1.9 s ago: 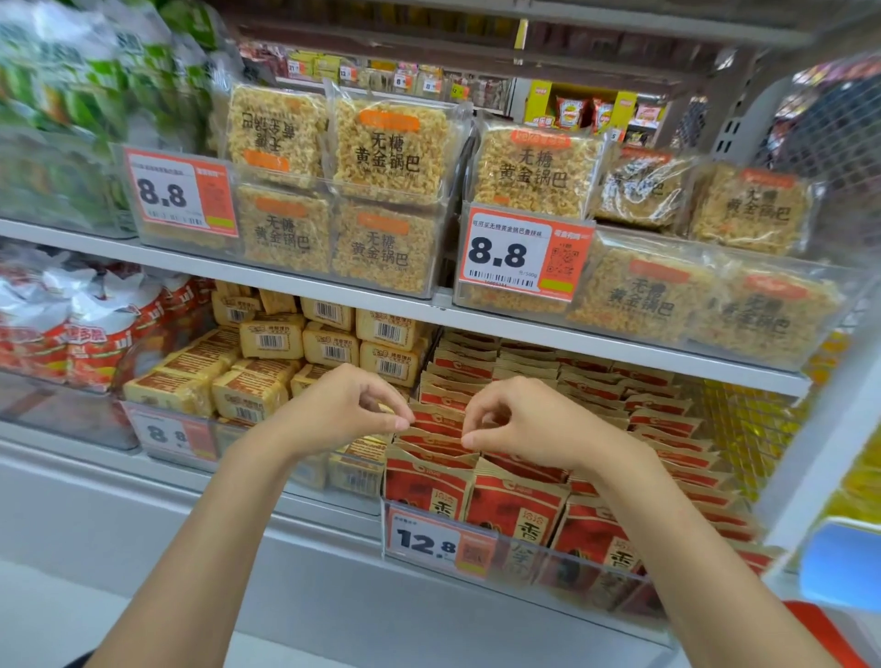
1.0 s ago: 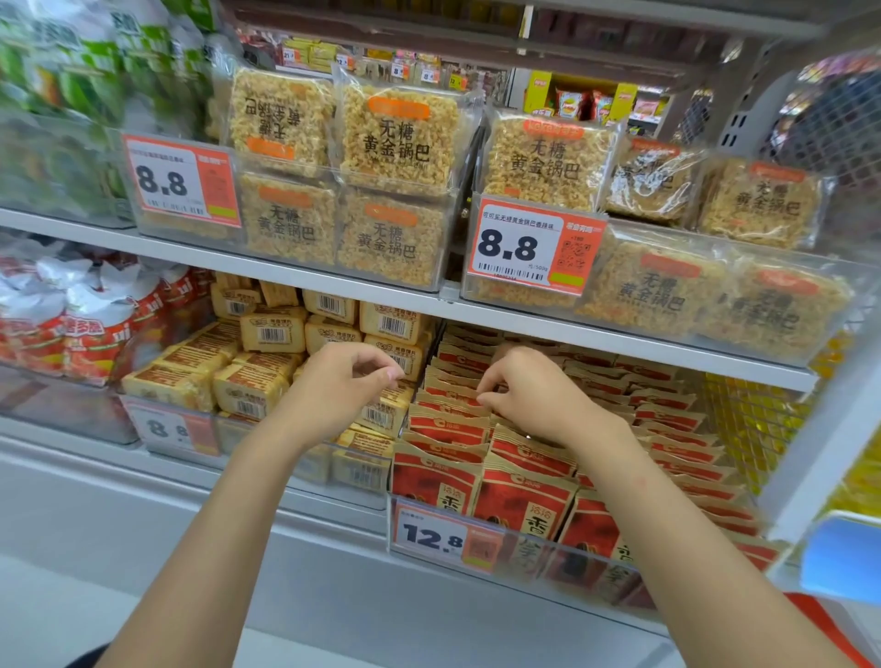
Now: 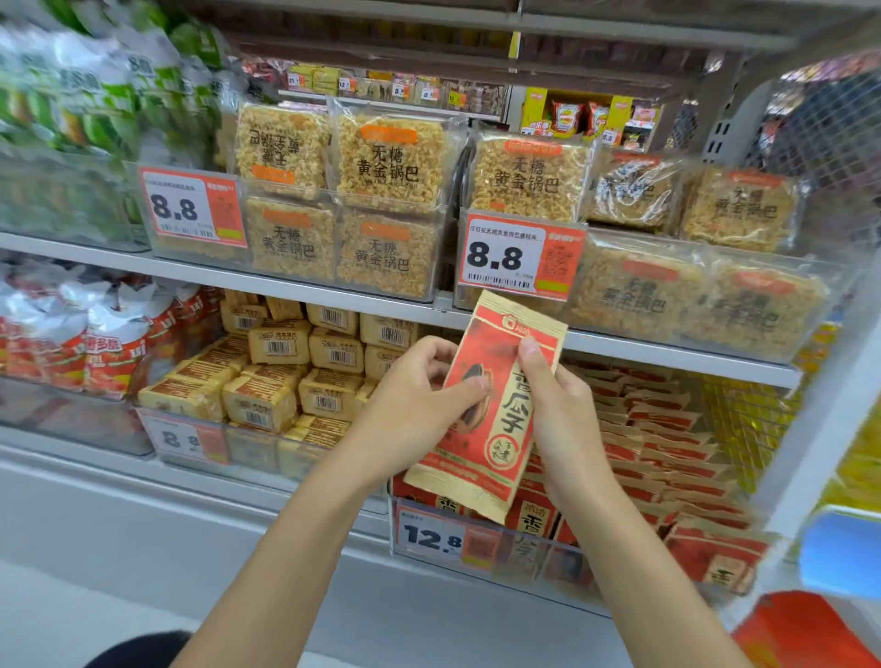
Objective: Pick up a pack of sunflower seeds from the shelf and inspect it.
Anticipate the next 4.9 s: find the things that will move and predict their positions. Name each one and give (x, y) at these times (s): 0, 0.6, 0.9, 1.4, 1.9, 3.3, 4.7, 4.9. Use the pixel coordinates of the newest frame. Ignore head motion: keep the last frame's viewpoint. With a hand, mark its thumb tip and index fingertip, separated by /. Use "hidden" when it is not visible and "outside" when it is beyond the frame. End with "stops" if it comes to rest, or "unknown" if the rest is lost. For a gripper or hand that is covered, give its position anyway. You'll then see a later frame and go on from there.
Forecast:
red and tan sunflower seed pack: (489, 404) (463, 389) (462, 387) (442, 369) (444, 362) (476, 413) (541, 317) (528, 324)
left hand: (486, 371)/(478, 363) (443, 331)/(464, 356) (442, 322)/(462, 353) (409, 316)/(442, 342) (455, 298)/(468, 337) (445, 329)/(460, 336) (395, 381)/(433, 399) (389, 380)/(431, 368)
right hand: (519, 344)/(489, 368) (476, 362)/(452, 392) (476, 368)/(451, 383) (440, 434)/(445, 379) (447, 389)/(444, 325) (487, 361)/(495, 339) (557, 329)/(571, 317) (543, 333)/(556, 320)

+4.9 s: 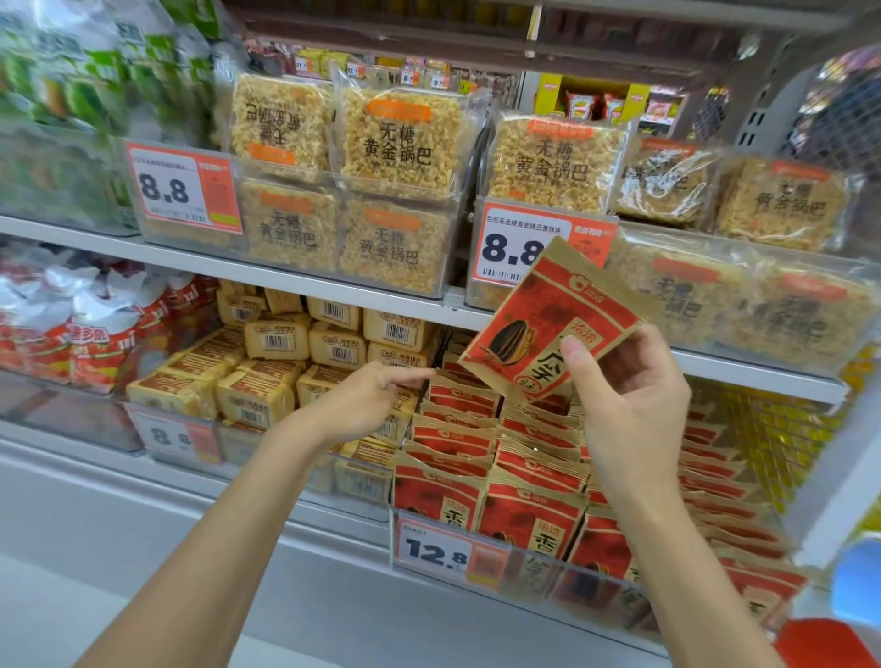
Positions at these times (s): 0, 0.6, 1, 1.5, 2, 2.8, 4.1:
red and tan sunflower seed pack: (553, 328) (466, 392) (455, 414) (458, 406) (458, 406) hidden hidden
red and tan sunflower seed pack: hidden hidden hidden (465, 383) (458, 392) (524, 322) (515, 385)
left hand: (394, 381)/(439, 369) (399, 360)/(435, 349) (429, 382)/(413, 417) (420, 366)/(435, 386) (418, 370)/(432, 393) (414, 379)/(425, 408) (495, 320)/(493, 383)
right hand: (568, 337)/(584, 324) (494, 379)/(490, 373) (476, 412)/(473, 409) (493, 373)/(483, 375) (479, 384)/(473, 387) (603, 295)/(598, 280) (548, 343)/(525, 362)

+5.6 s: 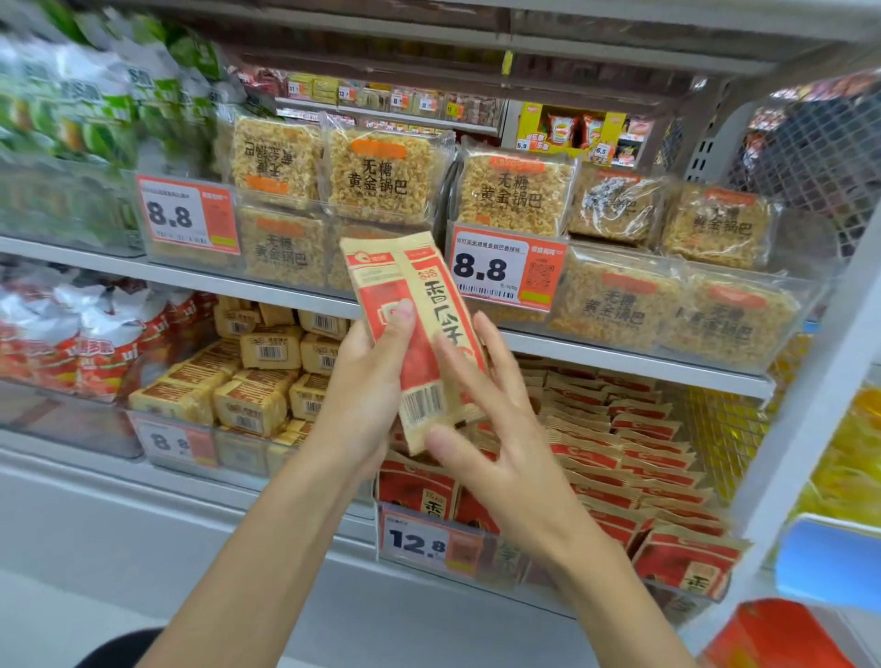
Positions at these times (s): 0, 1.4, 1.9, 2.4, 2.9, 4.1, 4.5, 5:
red and tan sunflower seed pack: (417, 337) (507, 366) (527, 367) (475, 331) (445, 373) (432, 405) (429, 402) (433, 411)
left hand: (410, 304)/(432, 300) (484, 361)/(455, 276) (451, 341)/(467, 317) (376, 348)/(394, 348) (389, 367)/(404, 369) (420, 387)/(424, 395) (418, 388)/(426, 395) (373, 372)/(393, 375)
right hand: (415, 434)/(438, 322) (529, 334)/(469, 337) (528, 356)/(527, 333) (493, 347)/(489, 333) (457, 385)/(450, 376) (447, 410)/(444, 418) (438, 403)/(457, 429) (460, 396)/(465, 398)

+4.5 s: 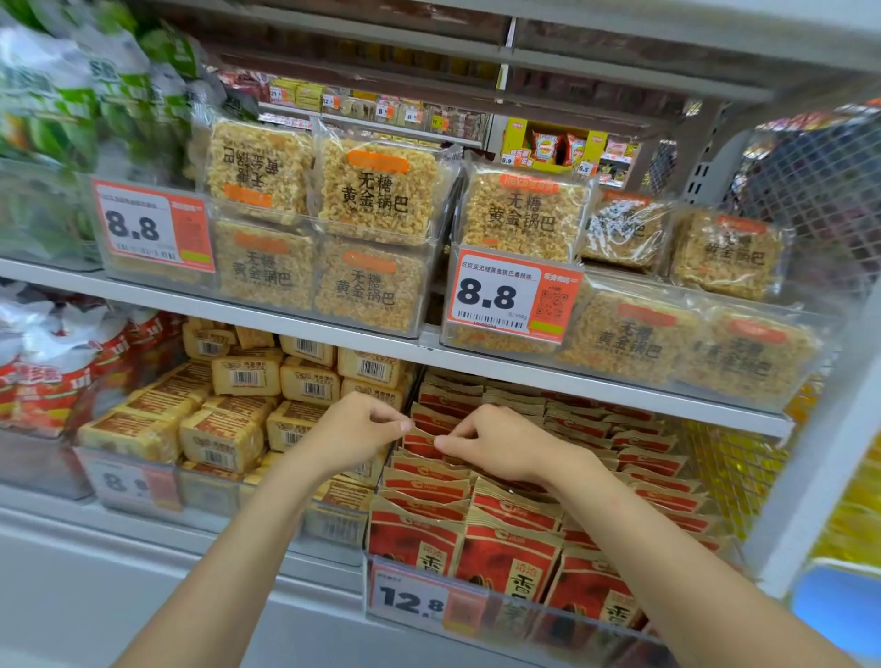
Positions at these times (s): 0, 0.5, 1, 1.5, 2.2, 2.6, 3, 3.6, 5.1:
red and tan sunflower seed pack: (438, 420) (440, 419) (451, 408) (461, 433) (468, 447) (463, 438) (450, 419) (459, 370) (602, 427)
left hand: (413, 420)/(421, 427) (363, 403)/(385, 406) (364, 387)/(388, 387) (452, 361)/(464, 395) (450, 369)/(442, 423) (433, 365)/(441, 417) (408, 354)/(447, 392) (438, 337)/(440, 318) (581, 508)/(610, 423)
right hand: (434, 437)/(454, 466) (457, 427)/(461, 429) (488, 387)/(483, 377) (539, 351)/(534, 354) (480, 414)/(463, 426) (466, 438)/(458, 424) (440, 500)/(448, 430) (482, 435)/(523, 344) (540, 410)/(544, 388)

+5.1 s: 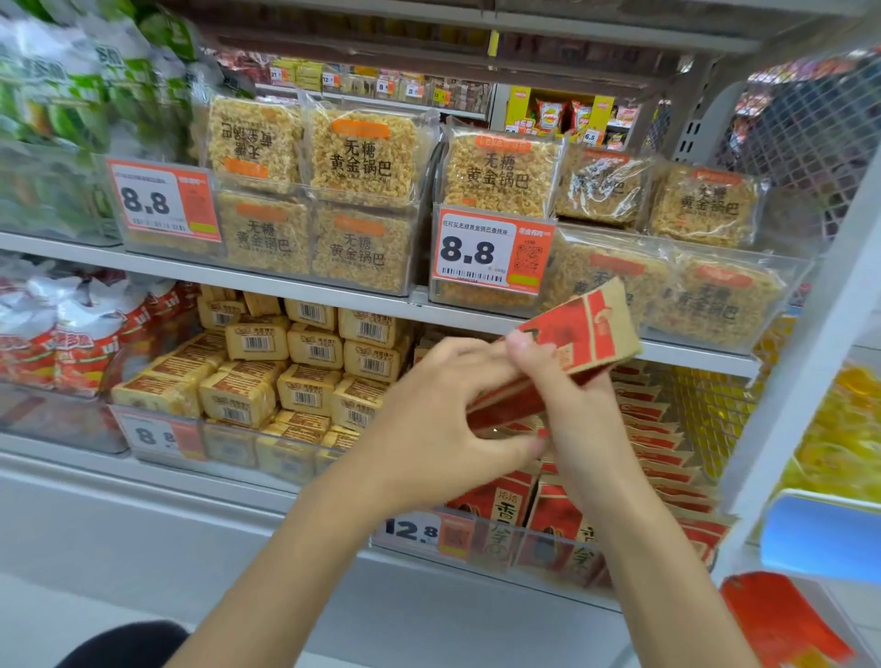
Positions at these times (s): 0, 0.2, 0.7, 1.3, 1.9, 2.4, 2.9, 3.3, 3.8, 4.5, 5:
red and tan sunflower seed pack: (553, 353) (522, 358) (484, 328) (433, 375) (431, 389) (429, 393) (429, 393) (429, 393) (429, 393) hidden hidden
red and tan sunflower seed pack: hidden hidden hidden hidden hidden (441, 363) (441, 363) (435, 373) (437, 361) (478, 375) (462, 377)
left hand: (542, 428)/(567, 353) (478, 353)/(484, 326) (395, 335)/(407, 303) (401, 335)/(421, 337) (407, 343)/(405, 388) (371, 328)/(394, 352) (395, 339)/(419, 368) (388, 342)/(413, 377) (380, 335)/(408, 374) (470, 339)/(477, 352) (437, 308)/(439, 366)
right hand: (502, 342)/(512, 328) (516, 348)/(505, 346) (505, 344)/(499, 318) (452, 364)/(454, 361) (447, 391)/(449, 389) (481, 356)/(469, 347) (454, 370)/(457, 359) (459, 370)/(451, 374) (473, 348)/(470, 345) (518, 311)/(496, 334) (480, 354)/(460, 370)

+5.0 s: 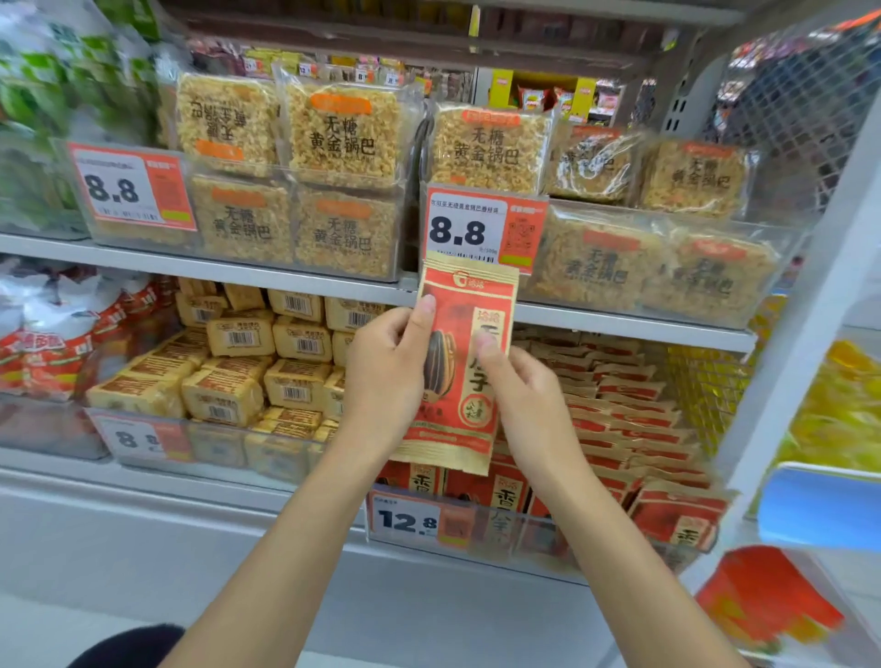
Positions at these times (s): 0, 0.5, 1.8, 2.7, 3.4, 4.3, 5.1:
red and tan sunflower seed pack: (457, 362) (462, 354) (438, 335) (477, 383) (497, 322) (430, 354) (429, 367)
left hand: (428, 291)/(432, 352) (436, 304)/(436, 351) (413, 310)/(434, 306) (480, 352)/(515, 311) (436, 364)/(435, 299) (366, 351)/(394, 348) (363, 360)/(388, 358)
right hand: (475, 337)/(454, 355) (475, 344)/(449, 354) (448, 367)/(436, 348) (520, 301)/(458, 312) (523, 331)/(515, 324) (445, 346)/(434, 341) (448, 364)/(461, 370)

